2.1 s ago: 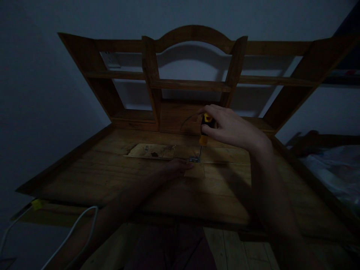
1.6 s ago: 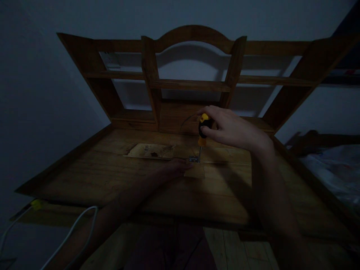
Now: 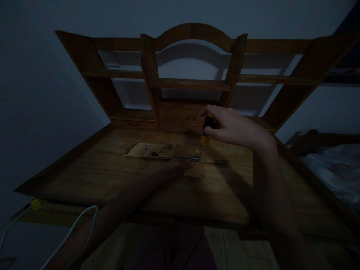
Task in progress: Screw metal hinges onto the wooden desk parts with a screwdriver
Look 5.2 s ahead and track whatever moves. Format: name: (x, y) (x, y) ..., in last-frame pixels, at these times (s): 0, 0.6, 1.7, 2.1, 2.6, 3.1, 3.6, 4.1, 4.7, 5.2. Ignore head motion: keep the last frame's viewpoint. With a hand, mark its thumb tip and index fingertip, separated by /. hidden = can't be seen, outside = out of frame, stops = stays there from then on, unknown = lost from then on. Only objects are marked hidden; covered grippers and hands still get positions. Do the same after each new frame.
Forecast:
right hand: (205, 127)/(200, 121) (204, 125)/(203, 119) (206, 125)/(202, 120) (194, 121)/(200, 119) (196, 116)/(197, 121) (198, 122)/(195, 118) (198, 127)/(194, 118) (200, 124)/(196, 117) (203, 125)/(196, 116) (200, 124)/(195, 121)

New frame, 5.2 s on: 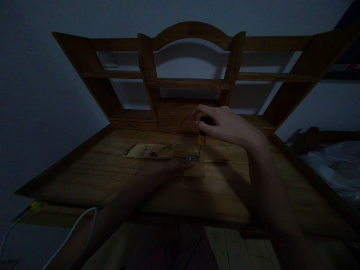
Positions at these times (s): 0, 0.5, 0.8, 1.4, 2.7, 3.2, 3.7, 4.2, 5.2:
right hand: (198, 123)/(194, 120) (198, 121)/(200, 118) (198, 123)/(197, 119) (199, 124)/(198, 119) (196, 124)/(198, 116) (199, 121)/(200, 114) (193, 123)/(201, 117) (191, 126)/(196, 120) (195, 122)/(200, 117)

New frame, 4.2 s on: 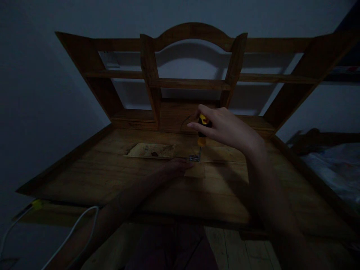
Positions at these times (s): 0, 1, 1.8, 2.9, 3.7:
right hand: (193, 126)/(197, 121) (197, 122)/(201, 118) (200, 124)/(198, 118) (197, 122)/(198, 117) (195, 122)/(201, 116)

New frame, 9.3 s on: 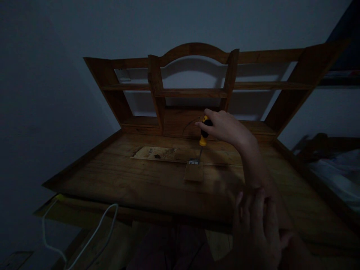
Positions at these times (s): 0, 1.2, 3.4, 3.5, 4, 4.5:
left hand: (294, 227)/(270, 200) (291, 229)/(271, 207) (186, 187)/(190, 179) (186, 188)/(190, 180) (184, 187)/(189, 182) (186, 188)/(191, 179)
right hand: (197, 124)/(205, 120) (196, 126)/(204, 122) (196, 124)/(190, 115) (196, 125)/(190, 115) (196, 124)/(191, 120) (197, 125)/(193, 123)

